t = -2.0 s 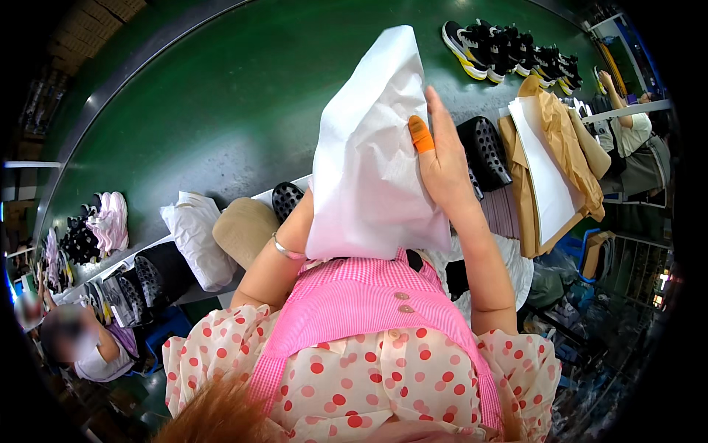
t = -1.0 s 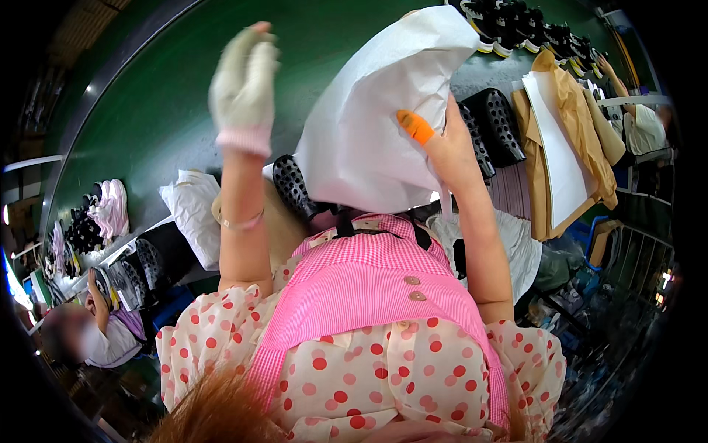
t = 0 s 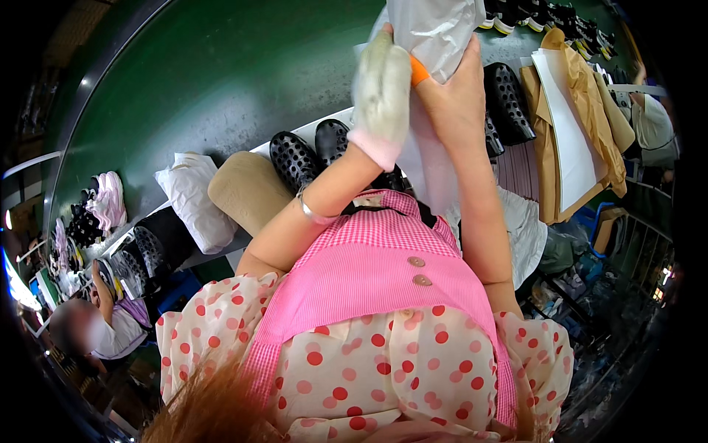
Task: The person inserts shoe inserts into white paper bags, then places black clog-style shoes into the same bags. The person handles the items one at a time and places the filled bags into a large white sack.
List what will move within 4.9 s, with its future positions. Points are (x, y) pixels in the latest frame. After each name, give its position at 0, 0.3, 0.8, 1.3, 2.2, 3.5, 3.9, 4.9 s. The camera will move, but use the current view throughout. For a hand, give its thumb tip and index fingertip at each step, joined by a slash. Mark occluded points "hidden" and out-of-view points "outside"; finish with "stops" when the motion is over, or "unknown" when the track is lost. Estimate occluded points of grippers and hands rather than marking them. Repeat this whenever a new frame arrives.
shoe insert wrapped in white paper: (431, 66) (401, 80) (382, 69) (377, 56) (387, 58) (350, 79) (367, 81) (326, 13)
left hand: (400, 60)/(388, 30) (331, 18)/(377, 9) (322, 20)/(382, 15) (320, 18)/(366, 10) (348, 57)/(366, 46) (272, 84)/(345, 47) (291, 89)/(351, 47) (271, 1)/outside
right hand: (397, 60)/(464, 30) (379, 72)/(438, 22) (439, 68)/(411, 62) (448, 58)/(413, 51) (444, 26)/(422, 16) (423, 60)/(361, 70) (416, 76)/(380, 86) (369, 85)/(400, 46)

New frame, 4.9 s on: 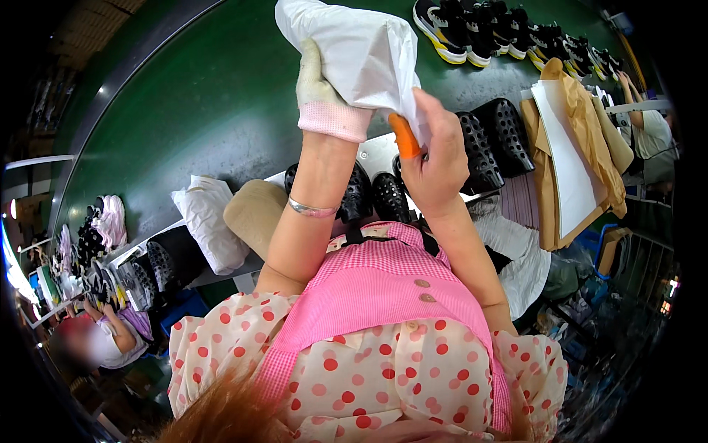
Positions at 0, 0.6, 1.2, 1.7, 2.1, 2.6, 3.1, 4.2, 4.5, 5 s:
shoe insert wrapped in white paper: (356, 55) (376, 59) (380, 69) (387, 77) (353, 98) (367, 89) (375, 197) (388, 164) (317, 164) (216, 228)
left hand: (306, 39)/(341, 25) (301, 33)/(336, 16) (315, 48)/(343, 25) (316, 72)/(367, 64) (300, 81)/(337, 63) (309, 77)/(350, 59) (366, 172)/(363, 154) (353, 174)/(331, 135) (337, 230)/(283, 181) (216, 243)/(190, 237)
right hand: (392, 121)/(420, 89) (400, 126)/(394, 113) (421, 114)/(393, 102) (440, 130)/(436, 96) (448, 124)/(400, 107) (453, 125)/(423, 117) (371, 145)/(376, 114) (414, 83)/(401, 87) (322, 86)/(316, 92) (290, 155)/(285, 145)

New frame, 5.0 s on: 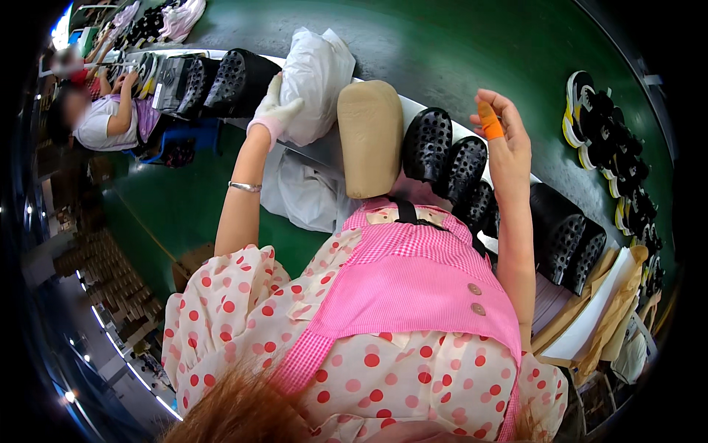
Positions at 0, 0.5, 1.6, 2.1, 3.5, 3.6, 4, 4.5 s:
tan molded shoe insert: (370, 137) (370, 137) (374, 146) (366, 139) (602, 241) (604, 242) (604, 246) (589, 223)
white wrapping paper sheet: (597, 308) (597, 308) (597, 308) (597, 308) (597, 308) (597, 308) (604, 305) (629, 323)
left hand: (302, 102)/(277, 76) (303, 102)/(278, 71) (360, 86)/(369, 91) (359, 76)/(364, 87) (588, 181)/(590, 180) (589, 181)/(591, 181) (594, 191)/(594, 192) (585, 179)/(583, 173)
right hand: (481, 109)/(479, 96) (494, 143)/(492, 133) (366, 111)/(378, 89) (340, 121)/(354, 105) (594, 305)/(600, 302) (594, 304)/(601, 302) (600, 316)/(605, 313) (625, 313)/(635, 310)

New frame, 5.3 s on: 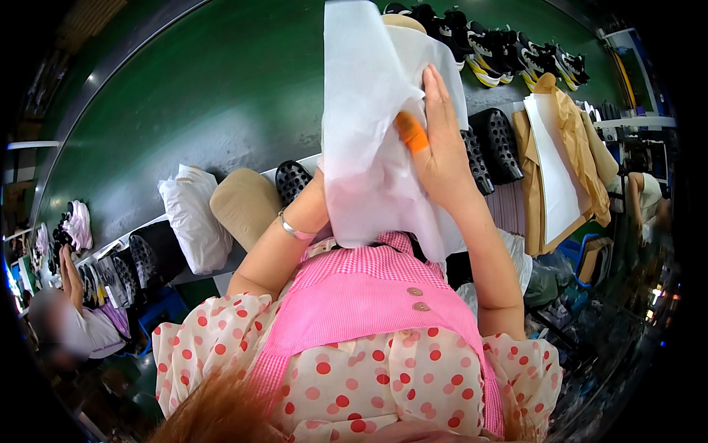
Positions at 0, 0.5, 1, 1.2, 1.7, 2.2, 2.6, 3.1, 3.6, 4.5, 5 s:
tan molded shoe insert: (404, 116) (385, 93) (389, 102) (368, 108) hidden hidden hidden hidden hidden hidden hidden
white wrapping paper sheet: (382, 138) (391, 141) (396, 160) (388, 135) (371, 155) (384, 135) (375, 115) (357, 102) (361, 123) (378, 149) (378, 145)
left hand: (389, 125)/(384, 100) (396, 114)/(371, 83) (378, 107)/(365, 74) (384, 105)/(367, 81) (360, 100)/(370, 86) (354, 103)/(348, 92) (370, 71)/(358, 62) (343, 69)/(344, 71) (348, 88)/(341, 76) (358, 90)/(374, 89) (352, 73)/(368, 73)
right hand: (400, 120)/(429, 73) (412, 109)/(413, 89) (413, 117)/(411, 95) (402, 129)/(419, 100) (393, 125)/(402, 103) (404, 115)/(424, 97) (359, 127)/(416, 90) (379, 110)/(387, 71) (378, 129)/(389, 86) (423, 123)/(403, 118) (419, 115)/(387, 116)

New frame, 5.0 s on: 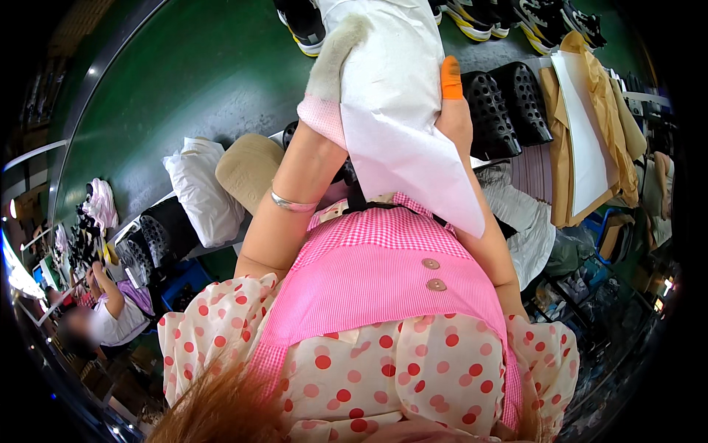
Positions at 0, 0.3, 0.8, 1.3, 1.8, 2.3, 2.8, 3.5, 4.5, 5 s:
white wrapping paper sheet: (393, 100) (388, 100) (369, 90) (383, 44) (367, 30) (380, 18) (396, 34) (350, 63) (381, 82) (394, 81)
left hand: (353, 17)/(375, 18) (318, 25)/(359, 11) (290, 18)/(341, 1) outside (313, 9)/outside (308, 2)/outside (342, 34)/(385, 19) (324, 66)/(362, 46) (302, 15)/(309, 8) (408, 104)/(421, 56)
right hand: (440, 65)/(403, 67) (447, 60)/(396, 53) (457, 82)/(396, 79) (385, 93)/(399, 72) (401, 90)/(413, 59) (394, 98)/(391, 77) (430, 99)/(422, 73) (456, 85)/(415, 72) (458, 90)/(426, 85) (456, 92)/(429, 85)

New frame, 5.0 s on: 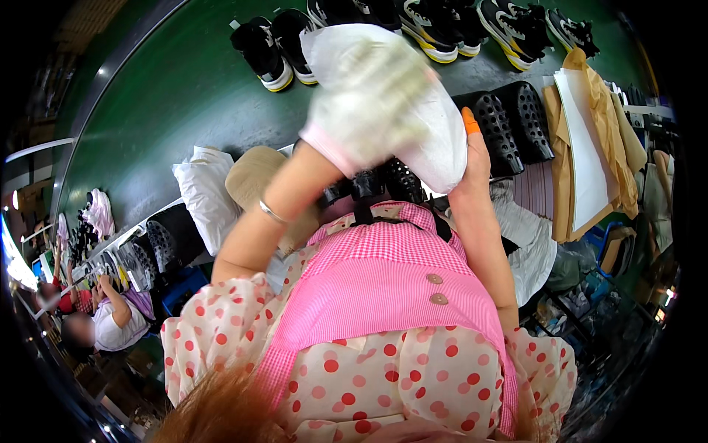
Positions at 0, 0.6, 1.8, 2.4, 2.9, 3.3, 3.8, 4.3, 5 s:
white wrapping paper sheet: (404, 100) (390, 77) (217, 196) (205, 199) stops
black sneaker with white and yellow sole: (261, 54) (261, 54) (261, 54) (261, 54) (236, 62) (216, 96) (208, 97) (236, 88) (274, 87)
left hand: (418, 124)/(432, 79) (327, 68)/(330, 61) (228, 213)/(191, 212) (207, 121)/(193, 115) (225, 68)/(223, 71) (201, 98)/(203, 100) (200, 101)/(202, 104) (221, 103)/(222, 105) (269, 108)/(266, 98)
right hand: (463, 112)/(437, 105) (448, 98)/(422, 93) (338, 153)/(327, 159) (362, 161)/(350, 163) (288, 85)/(280, 69) (221, 57)/(212, 46) (221, 60)/(214, 66) (268, 98)/(275, 94) (395, 198)/(415, 196)

